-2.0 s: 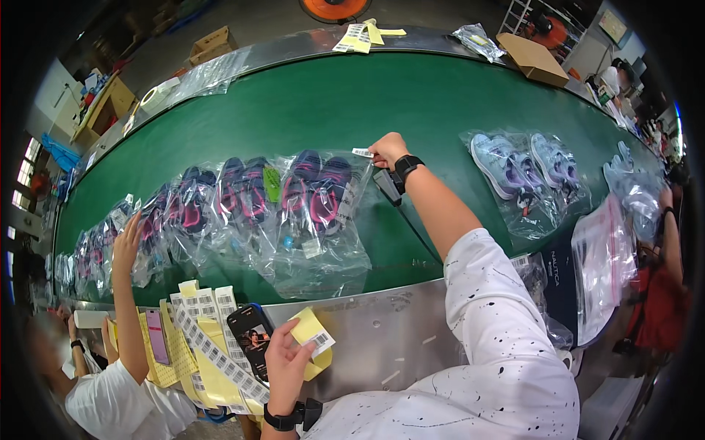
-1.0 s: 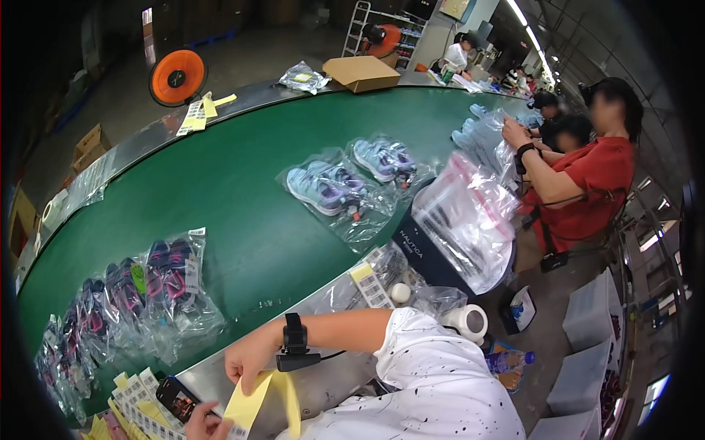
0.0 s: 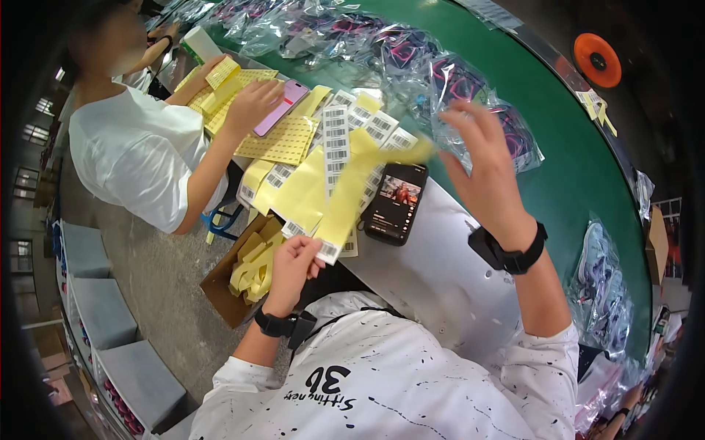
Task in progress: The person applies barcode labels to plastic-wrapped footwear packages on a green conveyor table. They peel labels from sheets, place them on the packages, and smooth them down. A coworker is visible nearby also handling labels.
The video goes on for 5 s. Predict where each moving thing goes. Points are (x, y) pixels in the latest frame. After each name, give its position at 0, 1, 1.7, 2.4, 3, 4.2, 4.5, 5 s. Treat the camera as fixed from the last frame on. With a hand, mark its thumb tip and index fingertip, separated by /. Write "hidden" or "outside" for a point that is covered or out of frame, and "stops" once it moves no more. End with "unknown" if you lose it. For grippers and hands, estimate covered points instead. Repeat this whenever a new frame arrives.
yellow backing strip with one barcode: (352, 187) (340, 182) (558, 368) (563, 319) (590, 339) (547, 273) (548, 287) (547, 274)
left hand: (321, 243)/(322, 252) (320, 231)/(328, 241) (557, 305)/(557, 291) (575, 280)/(575, 269) (571, 260)/(566, 270) (553, 302)/(549, 299) (545, 306)/(546, 304) (544, 302)/(541, 306)
right hand: (448, 159)/(448, 142) (339, 195)/(340, 199) (500, 335)/(493, 319) (485, 332)/(479, 317) (555, 371)/(554, 369) (560, 309)/(555, 308) (555, 309)/(548, 304) (578, 338)/(579, 331)

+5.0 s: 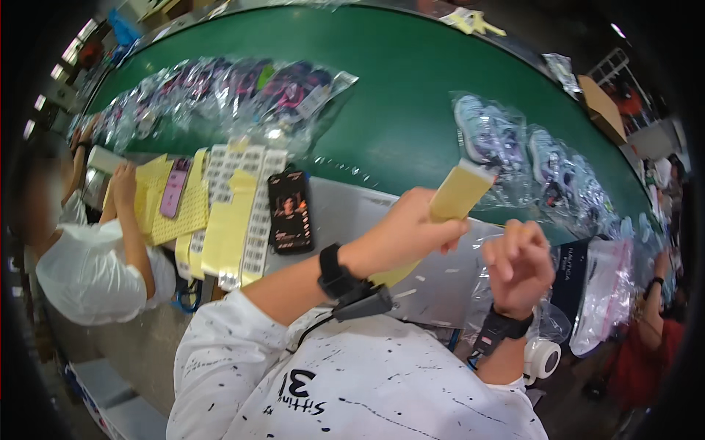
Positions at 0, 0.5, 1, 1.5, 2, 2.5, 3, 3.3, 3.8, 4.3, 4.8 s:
yellow backing strip with one barcode: (449, 203) (471, 229) (475, 226) (494, 232) (565, 362) (515, 256) (511, 252) (507, 250) (499, 243) stops
yellow backing strip with a last label: hidden hidden hidden hidden hidden (171, 263) (185, 256) (187, 253) (181, 262) (164, 334) (294, 170)
left hand: (465, 231)/(466, 236) (460, 244)/(454, 249) (471, 235)/(484, 213) (454, 242)/(462, 235) (419, 281)/(434, 276) (245, 259)/(247, 248) (200, 265)/(185, 267) (192, 260)/(184, 262) (171, 278)/(177, 276) (150, 332)/(140, 319) (307, 197)/(310, 177)
right hand: (527, 246)/(521, 238) (479, 240)/(476, 193) (488, 229)/(488, 219) (522, 221)/(518, 216) (609, 321)/(611, 314) (537, 200)/(535, 192) (273, 260)/(268, 255) (219, 296)/(213, 293) (203, 275)/(194, 256) (197, 274)/(198, 268) (336, 206)/(342, 209)

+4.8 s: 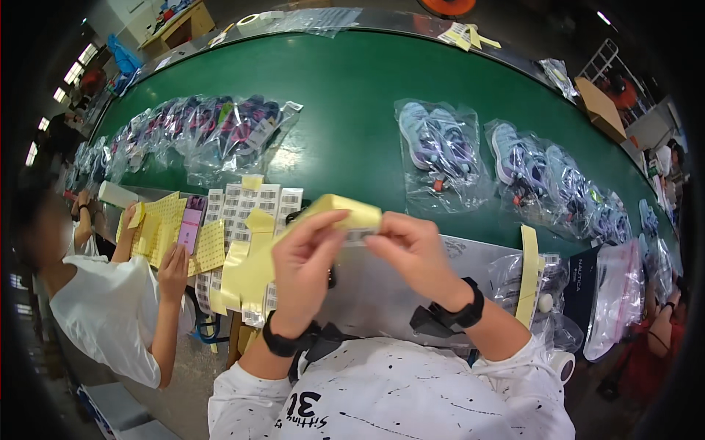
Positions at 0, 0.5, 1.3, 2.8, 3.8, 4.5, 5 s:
yellow backing strip with a last label: (325, 211) (395, 252) (365, 238) (341, 230) (218, 348) hidden hidden
white barcode label strip: (214, 209) (214, 209) (214, 209) (214, 209) (214, 209) (186, 283) (181, 283)
small barcode label: (358, 234) hidden hidden (415, 100) hidden hidden hidden
left hand: (337, 236)/(339, 215) (366, 217)/(366, 207) (350, 231)/(350, 207) (325, 233)/(326, 214) (216, 352)/(209, 350) (202, 301)/(187, 290) (184, 295)/(182, 291)
right hand: (366, 244)/(371, 245) (394, 222)/(398, 212) (368, 230)/(374, 216) (414, 92)/(416, 93) (299, 145)/(294, 142) (222, 285)/(223, 282) (217, 297)/(215, 292)

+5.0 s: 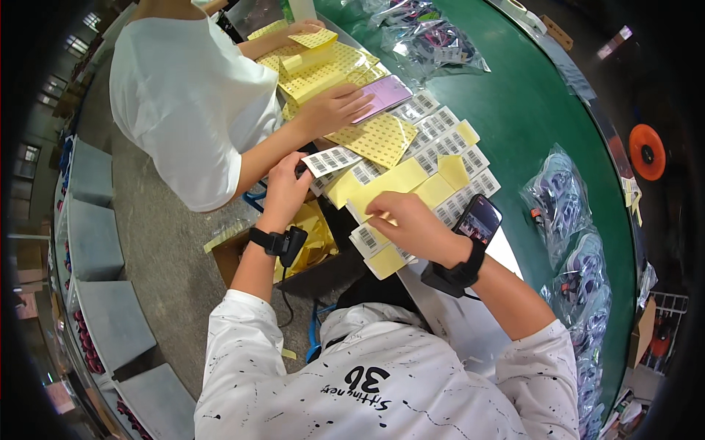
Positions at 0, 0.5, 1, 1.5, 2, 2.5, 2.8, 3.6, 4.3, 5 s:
white barcode label strip: (334, 159) (342, 157) (447, 209) (458, 275) (538, 307) (510, 321) (497, 330) (501, 318) (549, 315) (554, 311)
small barcode label: hidden hidden hidden hidden (633, 344) (613, 337) (597, 331) (618, 256) (622, 222) (611, 214)
left hand: (309, 167)/(307, 158) (311, 153)/(316, 158) (210, 218)/(220, 206) (445, 302)/(457, 287) (501, 326)/(509, 308) (559, 307)/(565, 299) (545, 313)/(550, 307) (520, 294)/(527, 275) (507, 272)/(509, 259) (516, 278)/(518, 266)
right hand: (373, 221)/(372, 213) (326, 196)/(342, 172) (332, 188)/(344, 177) (484, 253)/(425, 272) (577, 317)/(572, 305) (559, 320)/(561, 314) (555, 321)/(561, 319) (559, 310)/(567, 306) (583, 208)/(595, 211) (589, 204)/(586, 205)

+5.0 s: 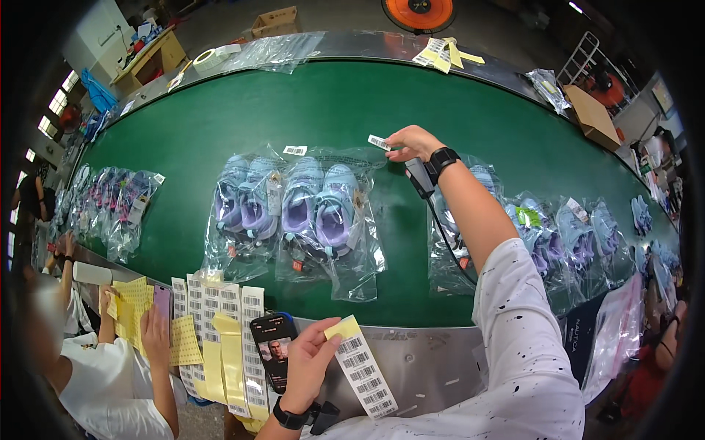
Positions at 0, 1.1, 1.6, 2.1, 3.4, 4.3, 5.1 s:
white barcode label strip: (362, 368) (369, 368) (377, 375) (376, 385) (379, 362) (382, 361) (386, 361)
bagged light blue shoes: (468, 214) (427, 207) (350, 195) stops
small barcode label: hidden hidden (382, 369) (392, 375) (432, 133) (406, 159) (382, 219)
left hand: (337, 339)/(337, 320) (353, 350)/(348, 325) (362, 363)/(359, 339) (362, 366)/(359, 347) (371, 363)/(356, 329) (374, 356)/(357, 324) (370, 406)/(354, 374)
right hand: (383, 139)/(385, 141) (432, 217)/(443, 182) (465, 183)/(477, 166) (395, 352)/(392, 345) (411, 161)/(428, 139) (407, 156)/(412, 157) (397, 322)/(389, 320)

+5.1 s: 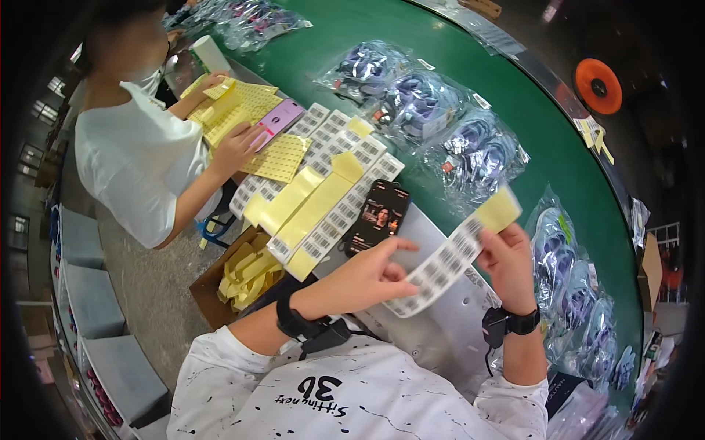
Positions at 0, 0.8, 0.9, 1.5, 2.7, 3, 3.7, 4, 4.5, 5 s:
white barcode label strip: (452, 258) (301, 207) (301, 204) (275, 191) (249, 185) stops
long barcode strip with yellow end: (312, 157) (312, 157) (312, 157) (312, 157) (312, 157) (312, 157) (297, 170) (292, 157) (366, 209) (333, 187)
left hand: (413, 287)/(415, 256) (262, 237)/(266, 241) (262, 233)/(265, 239) (251, 203)/(252, 211) (238, 221)/(238, 224) (248, 229)/(254, 230) (250, 215)/(256, 217) (246, 227)/(249, 227) (347, 233)/(368, 230) (322, 202)/(333, 200)
right hand: (482, 232)/(477, 228) (354, 167)/(355, 171) (352, 164)/(354, 167) (329, 125)/(331, 126) (353, 128)/(362, 125) (351, 124)/(356, 119) (347, 114)/(351, 110) (348, 94)/(351, 87) (406, 144)/(414, 115) (328, 249)/(330, 238)

